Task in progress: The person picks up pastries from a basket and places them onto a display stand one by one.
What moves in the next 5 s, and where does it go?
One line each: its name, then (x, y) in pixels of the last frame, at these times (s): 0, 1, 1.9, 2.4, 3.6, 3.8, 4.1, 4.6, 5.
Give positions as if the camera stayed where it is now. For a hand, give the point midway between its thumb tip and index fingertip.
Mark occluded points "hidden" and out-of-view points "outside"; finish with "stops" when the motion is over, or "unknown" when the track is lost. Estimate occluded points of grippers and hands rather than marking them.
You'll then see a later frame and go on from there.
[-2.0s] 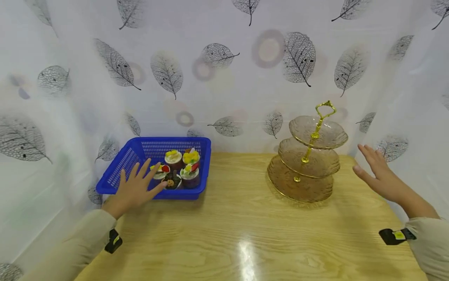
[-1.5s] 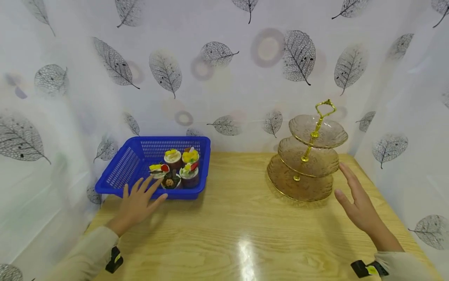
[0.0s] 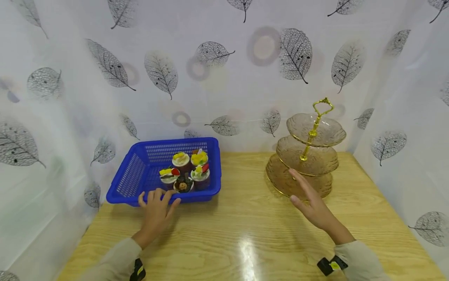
blue plastic basket: (168, 170) (213, 169) stops
cream cupcake with strawberry and small berries: (201, 177) (243, 178) (242, 177) (242, 177) (240, 170) (240, 166) (246, 161) (264, 161) (281, 162)
chocolate-topped cupcake with cookie: (184, 185) (226, 185) stops
cream cupcake with mango, strawberry and chocolate stick: (169, 178) (211, 177) stops
left hand: (177, 196) (224, 196) (207, 196) stops
right hand: (291, 184) (293, 185) (270, 171) (240, 164) (241, 168) (243, 163) (246, 159) (262, 159) (282, 159)

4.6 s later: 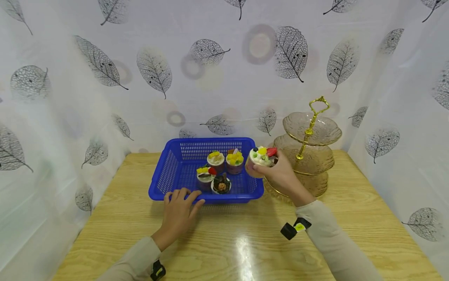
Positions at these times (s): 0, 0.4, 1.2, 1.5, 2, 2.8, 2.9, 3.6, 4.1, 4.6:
cream cupcake with strawberry and small berries: (261, 161) (279, 161) (303, 163) (311, 162) (313, 159) stops
right hand: (259, 158) (279, 158) (306, 160) (313, 157) (317, 153) (316, 154) (316, 154) (315, 154) (317, 154) (330, 159)

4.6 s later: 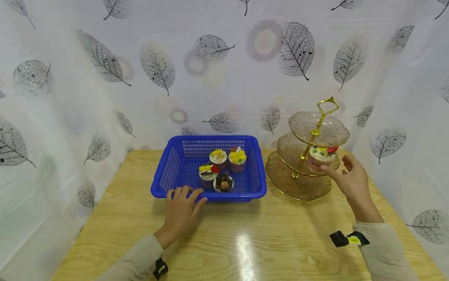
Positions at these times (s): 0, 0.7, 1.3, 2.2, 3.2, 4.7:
chocolate-topped cupcake with cookie: (223, 183) (223, 183) (223, 183) (225, 183) (240, 163) (291, 155)
right hand: (335, 159) (276, 173) (232, 176) (224, 184) (241, 161) (293, 160)

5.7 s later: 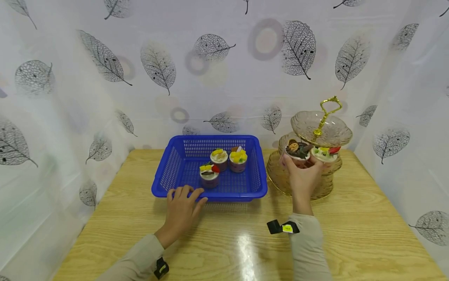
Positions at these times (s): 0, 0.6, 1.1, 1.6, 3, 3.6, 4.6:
right hand: (296, 154) (295, 154) (297, 153) (297, 152) (305, 154) (304, 155) (250, 157)

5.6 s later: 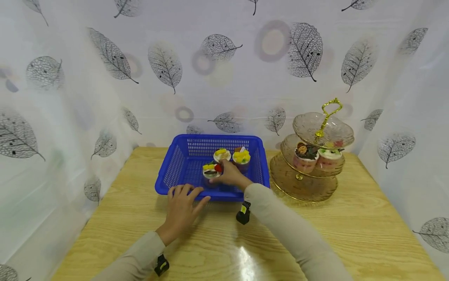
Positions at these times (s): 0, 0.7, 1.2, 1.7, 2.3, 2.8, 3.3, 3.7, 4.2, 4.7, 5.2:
cream cupcake with mango, strawberry and chocolate stick: (212, 173) (211, 174) (212, 172) (217, 165) (239, 160) (268, 167) (285, 186) (297, 192) (310, 194) stops
right hand: (214, 171) (214, 174) (213, 173) (217, 165) (240, 157) (269, 166) (288, 184) (300, 190) (314, 193) (317, 191) (316, 188)

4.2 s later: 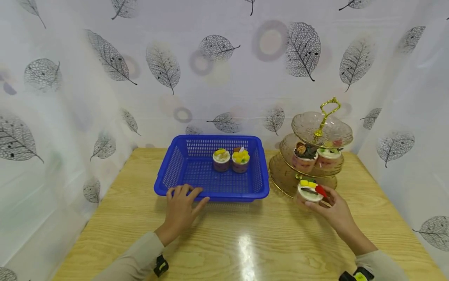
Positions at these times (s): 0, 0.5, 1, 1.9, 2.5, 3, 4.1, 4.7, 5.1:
cream cupcake with mango, strawberry and chocolate stick: (309, 194) (312, 192) (311, 191) (312, 188) (313, 187) (314, 186) (317, 184) stops
right hand: (313, 193) (316, 191) (315, 187) (314, 185) (316, 185) (317, 184) (292, 187) (248, 143) (239, 137)

